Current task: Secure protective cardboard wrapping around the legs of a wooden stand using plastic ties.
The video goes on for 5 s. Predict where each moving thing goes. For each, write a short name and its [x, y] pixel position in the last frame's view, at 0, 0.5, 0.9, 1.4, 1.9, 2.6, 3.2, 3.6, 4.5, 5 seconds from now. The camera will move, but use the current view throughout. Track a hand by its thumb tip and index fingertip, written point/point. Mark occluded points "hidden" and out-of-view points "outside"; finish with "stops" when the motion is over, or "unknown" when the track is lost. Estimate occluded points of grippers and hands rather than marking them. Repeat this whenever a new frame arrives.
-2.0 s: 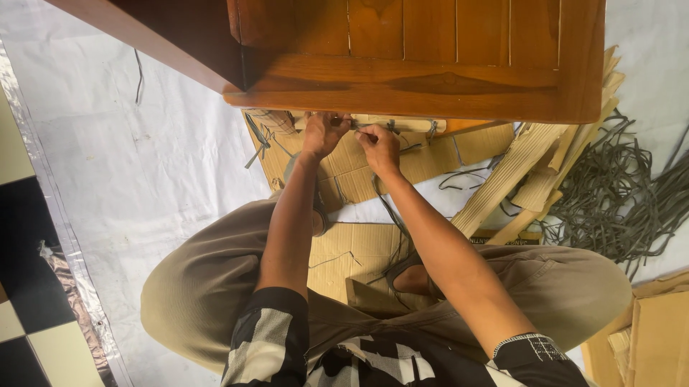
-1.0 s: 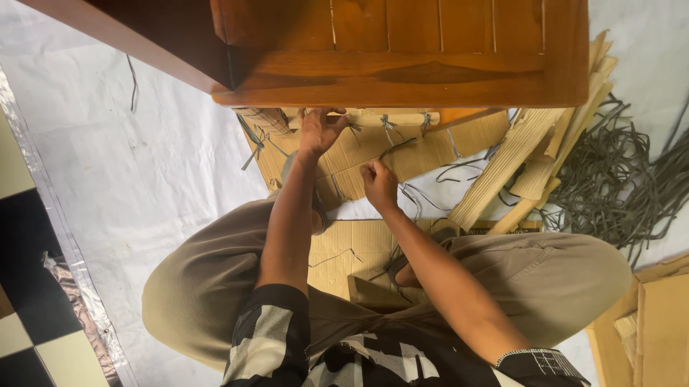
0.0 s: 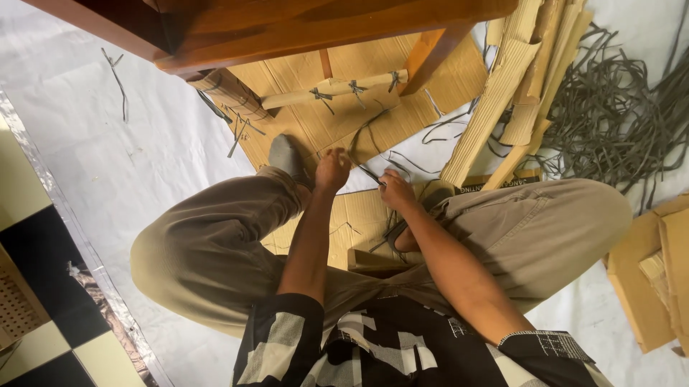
dark plastic tie: [367, 172] [373, 173] [377, 162] [367, 166] [366, 159] [357, 188] [311, 145] [305, 148] [285, 107] [289, 108]
left hand: [347, 157]/[344, 150] [355, 168]/[357, 163] [378, 149]/[375, 148] [361, 137]/[358, 136] [366, 149]/[362, 144] [287, 102]/[285, 87] [292, 103]/[289, 109] [294, 109]/[291, 113] [287, 107]/[284, 107] [286, 113]/[285, 107]
right hand: [379, 187]/[377, 181] [397, 175]/[396, 169] [381, 163]/[377, 161] [377, 183]/[376, 187] [368, 155]/[367, 150] [346, 171]/[348, 173] [310, 124]/[312, 126] [297, 126]/[303, 127] [287, 98]/[290, 103] [291, 90]/[297, 96]

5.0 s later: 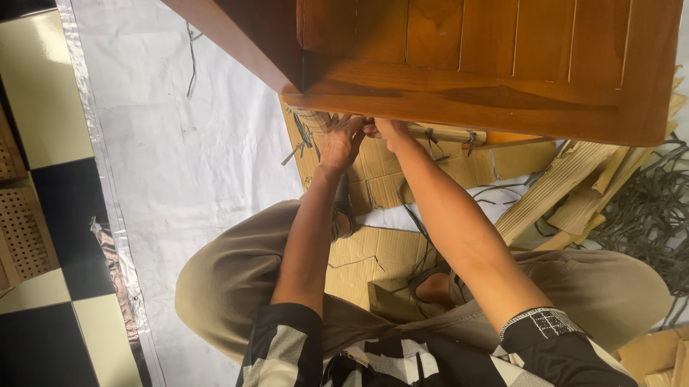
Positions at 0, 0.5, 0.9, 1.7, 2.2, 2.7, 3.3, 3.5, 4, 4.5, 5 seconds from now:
dark plastic tie: [366, 126] [368, 129] [364, 143] [364, 147] [364, 133] [365, 128] [366, 119] stops
left hand: [365, 131]/[366, 126] [365, 128]/[360, 129] [363, 126]/[357, 130] [365, 130]/[363, 130] [361, 135]/[360, 135] [365, 139]/[365, 134] [362, 123]/[360, 125] [361, 121]/[358, 122] [356, 125]/[364, 106] [361, 119]/[362, 122] [362, 121]/[361, 120]
right hand: [366, 105]/[367, 112] [377, 115]/[377, 108] [364, 138]/[368, 128] [362, 155]/[360, 163] [363, 160]/[359, 157] [362, 122]/[366, 118] [366, 114]/[366, 114] [367, 125]/[365, 121] [369, 124]/[369, 123] stops

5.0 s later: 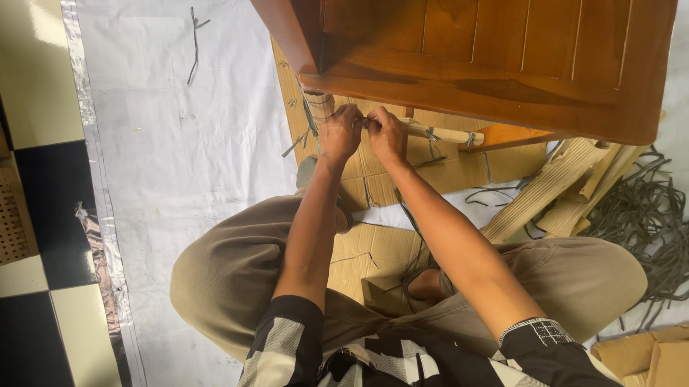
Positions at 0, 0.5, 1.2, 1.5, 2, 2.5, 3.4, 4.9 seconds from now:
right hand: [370, 121]/[369, 120] [369, 122]/[370, 118] [373, 122]/[373, 122] [372, 122]/[367, 118] [371, 124]/[372, 123] [373, 122]/[366, 120] [369, 125]/[367, 122] [365, 148]/[365, 143]

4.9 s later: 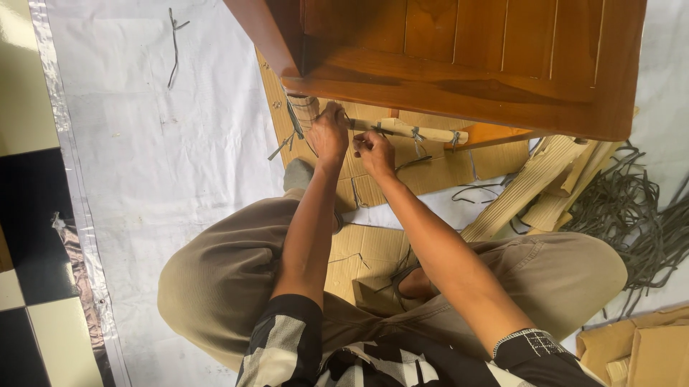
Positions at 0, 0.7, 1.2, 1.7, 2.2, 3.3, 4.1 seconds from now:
right hand: [355, 143]/[355, 138] [353, 123]/[352, 117] [357, 123]/[357, 120] [358, 123]/[358, 119] [358, 123]/[357, 121] [356, 122]/[354, 120] [357, 138]/[359, 136]

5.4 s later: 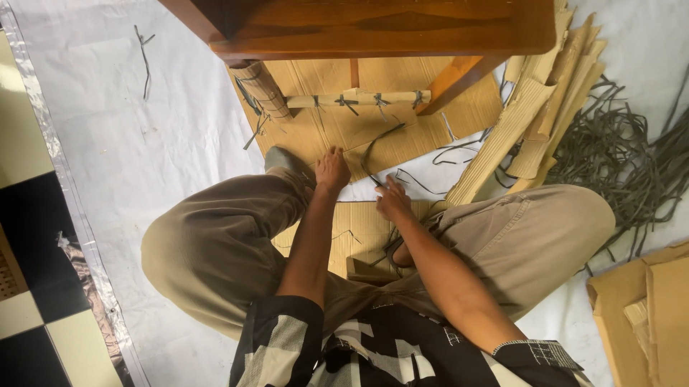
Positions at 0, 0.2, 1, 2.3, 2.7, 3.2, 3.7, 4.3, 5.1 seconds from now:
wooden stand: [377, 24] [377, 24] [377, 24] [412, 11] [403, 10] [412, 9] stops
flat cardboard sheet: [361, 120] [361, 120] [361, 120] [361, 120] [361, 120] [361, 120] [383, 124] stops
long dark plastic tie: [369, 147] [369, 147] [415, 153] [519, 161] stops
left hand: [344, 165]/[342, 148] [353, 170]/[353, 162] [402, 158]/[400, 153] [309, 87]/[299, 71] [330, 146]/[327, 151] [319, 179]/[310, 193] [316, 175]/[287, 185] [303, 183]/[294, 188] [294, 164]/[289, 168]
right hand: [379, 198]/[375, 191] [380, 194]/[375, 184] [427, 192]/[423, 190] [602, 13]/[567, 2] [587, 11]/outside [604, 12]/outside [602, 11]/outside [595, 29]/outside [579, 61]/[575, 49]

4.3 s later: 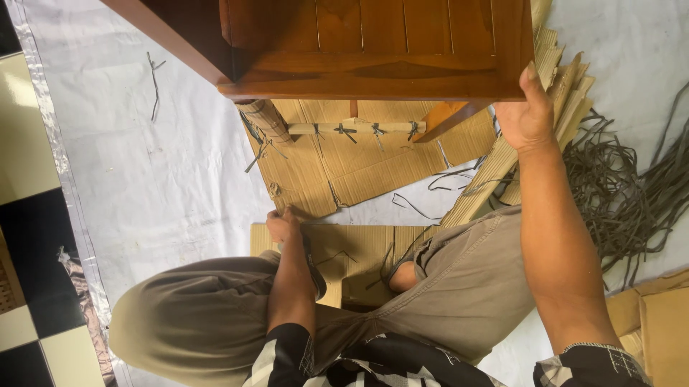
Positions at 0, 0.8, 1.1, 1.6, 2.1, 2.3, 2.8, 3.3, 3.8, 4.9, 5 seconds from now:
wooden stand: [372, 45] [378, 47] [341, 37] [259, 12] [253, 8] [251, 8] [252, 10] [246, 14] [258, 22] [273, 7] [273, 7]
flat cardboard sheet: [361, 151] [360, 154] [338, 143] [319, 124] [315, 126] [317, 128] [345, 139] stops
corrugated cardboard strip: [482, 181] [482, 181] [482, 181] [482, 181] [482, 181] [482, 181] [482, 181] [482, 181] [482, 181] [489, 157] [493, 157]
left hand: [287, 208]/[278, 212] [277, 189]/[272, 193] [249, 170]/[244, 176] [198, 141]/[187, 140] [197, 146]/[192, 146] [219, 153]/[199, 163] [314, 66]/[273, 50] [298, 63]/[291, 52] [286, 96]/[275, 82] [412, 208]/[412, 204] [419, 199]/[420, 193]
right hand: [527, 72]/[500, 42] [529, 96]/[524, 85] [493, 90]/[493, 81] [392, 73]/[390, 52] [386, 81]/[384, 66] [388, 83]/[386, 71] [406, 59]/[385, 46] [389, 73]/[372, 49] [390, 112]/[380, 86] [468, 193]/[463, 189] [476, 184]/[471, 178]

